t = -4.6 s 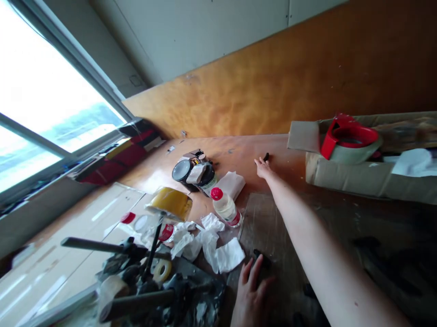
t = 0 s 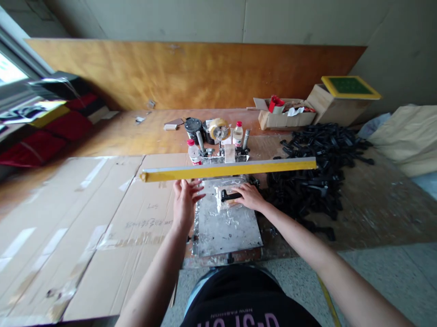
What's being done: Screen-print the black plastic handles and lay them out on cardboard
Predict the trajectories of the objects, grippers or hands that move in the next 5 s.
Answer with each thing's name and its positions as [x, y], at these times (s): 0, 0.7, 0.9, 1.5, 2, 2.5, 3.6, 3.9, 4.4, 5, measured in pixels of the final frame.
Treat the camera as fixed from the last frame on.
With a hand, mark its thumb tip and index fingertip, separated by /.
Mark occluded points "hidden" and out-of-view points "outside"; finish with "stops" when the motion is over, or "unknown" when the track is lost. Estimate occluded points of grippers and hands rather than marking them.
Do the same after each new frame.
hinged screen-printing frame with green mesh: [230, 167] [230, 167] [230, 167] [231, 215] [229, 213] [230, 212] [218, 174] [218, 174] [228, 168] [229, 213]
small wooden squeegee: [229, 153] [229, 153] [229, 153] [229, 153] [224, 198] [227, 192] [225, 154] stops
black plastic handle: [230, 195] [168, 235] stops
black plastic handle: hidden [269, 195] [242, 192] hidden hidden hidden [150, 234] [151, 235] [152, 238] [154, 243]
left hand: [189, 180]/[191, 176] [171, 225]/[162, 235] [168, 190]/[174, 192] [193, 210]/[196, 204] [200, 214]/[198, 208] [200, 213]/[196, 208] [163, 231]/[167, 240] unknown
right hand: [237, 198]/[234, 189] [268, 197]/[266, 195] [245, 196]/[241, 189] [256, 180]/[252, 175] [231, 199]/[228, 200] [227, 197]/[224, 196] [267, 199]/[262, 199] [283, 197]/[277, 197] [227, 198]/[221, 198] [245, 170]/[244, 160]

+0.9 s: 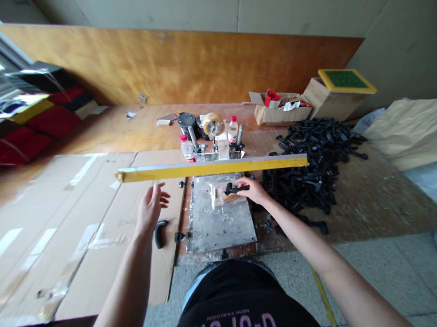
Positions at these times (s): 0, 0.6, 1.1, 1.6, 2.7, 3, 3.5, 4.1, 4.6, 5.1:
hinged screen-printing frame with green mesh: [217, 166] [223, 212] [223, 210] [224, 209] [211, 170] [211, 170] [221, 164] [223, 210] stops
small wooden squeegee: [223, 150] [223, 150] [215, 195] [219, 189] [219, 150] [219, 150] [219, 150] [219, 150] [225, 191] [219, 168]
black plastic handle: [236, 189] hidden hidden hidden [143, 232] [143, 233] [143, 236] [144, 241] stops
left hand: [159, 187]/[166, 189] [185, 207]/[189, 201] [193, 211]/[192, 205] [193, 211]/[190, 205] [156, 229]/[161, 237] unknown
right hand: [239, 192]/[236, 185] [251, 176]/[247, 171] [225, 195]/[222, 196] [221, 194]/[218, 193] [262, 195]/[257, 195] [278, 192]/[272, 192] [221, 195]/[215, 195] [239, 166]/[239, 156] [226, 195]/[226, 198] [218, 174]/[213, 163]

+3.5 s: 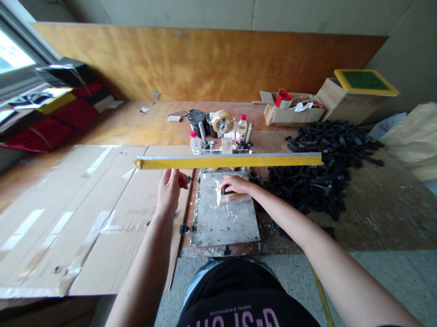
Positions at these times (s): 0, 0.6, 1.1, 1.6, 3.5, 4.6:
hinged screen-printing frame with green mesh: [229, 161] [228, 207] [228, 207] [231, 207] [233, 160] [229, 206]
small wooden squeegee: [227, 146] [227, 146] [231, 188] [227, 165] [230, 145] [230, 192]
black plastic handle: [227, 189] hidden hidden hidden hidden [149, 233]
left hand: [177, 167]/[185, 171] [195, 204]/[194, 198] [199, 207]/[197, 201] [193, 201]/[194, 194] [159, 187]/[170, 190] [199, 209]/[198, 202]
right hand: [227, 192]/[221, 191] [247, 165]/[246, 154] [232, 192]/[232, 195] [225, 170]/[221, 159] [234, 195]/[230, 192] [232, 193]/[231, 196]

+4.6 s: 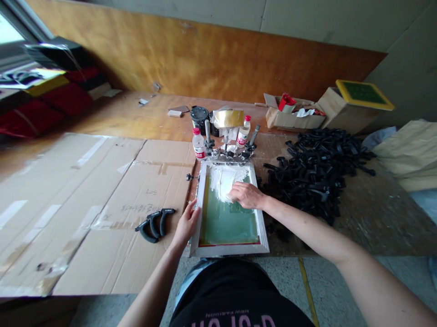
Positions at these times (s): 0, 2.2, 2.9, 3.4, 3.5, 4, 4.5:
hinged screen-printing frame with green mesh: [229, 206] [233, 162] [230, 207] [230, 206] [230, 206] [230, 207] [236, 163]
small wooden squeegee: [232, 193] [238, 146] [237, 162] [232, 192] [232, 186] [233, 158] [236, 147]
right hand: [234, 194]/[233, 197] [241, 189]/[235, 188] [244, 166]/[245, 157] [232, 197]/[232, 199] [232, 193]/[231, 195] [233, 162]/[231, 149] [236, 194]/[236, 189]

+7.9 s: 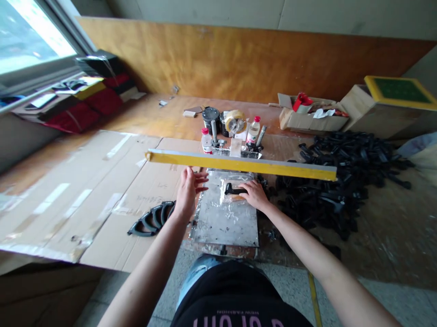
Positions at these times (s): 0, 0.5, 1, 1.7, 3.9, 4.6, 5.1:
black plastic handle: [171, 209] [156, 212] [168, 206] [182, 206] stops
black plastic handle: [165, 213] [165, 213] [162, 211] [153, 202] [162, 143] stops
black plastic handle: [156, 217] [156, 217] [156, 217] [143, 202] [156, 143] stops
black plastic handle: [148, 223] [148, 223] [148, 223] [133, 204] [150, 143] stops
black plastic handle: [139, 230] [139, 230] [139, 230] [123, 207] [145, 143] stops
black plastic handle: [234, 190] [168, 213] [87, 240] [82, 206] [139, 144] stops
black plastic handle: hidden hidden hidden hidden [277, 206] [255, 188] [231, 190]
right hand: [241, 195]/[240, 189] [164, 226]/[165, 221] [153, 222]/[164, 218] [153, 217]/[156, 207] [272, 216]/[271, 211] [252, 194]/[252, 189] [228, 196]/[229, 187]

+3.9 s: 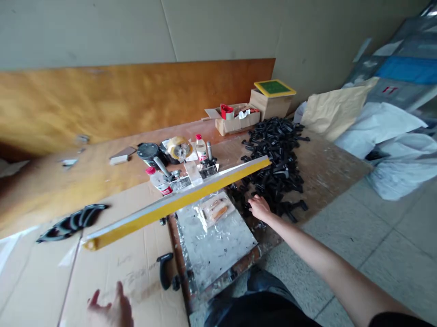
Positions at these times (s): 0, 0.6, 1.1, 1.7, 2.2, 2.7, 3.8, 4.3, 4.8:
hinged screen-printing frame with green mesh: [191, 197] [191, 197] [199, 189] [217, 229] [217, 227] hidden [191, 192] [199, 186] [218, 228]
small wooden squeegee: [193, 173] [193, 173] [193, 173] [193, 173] [211, 208] [197, 191] [195, 176] stops
black plastic handle: [251, 199] [227, 197] [207, 212] hidden hidden hidden hidden hidden [143, 282]
right hand: [252, 209]/[249, 206] [227, 203]/[225, 199] [208, 220]/[204, 210] [215, 182]/[211, 171] [213, 211]/[215, 213] [200, 197]/[192, 189] [246, 204]/[244, 207] [213, 215]/[207, 211] [225, 187]/[225, 183]

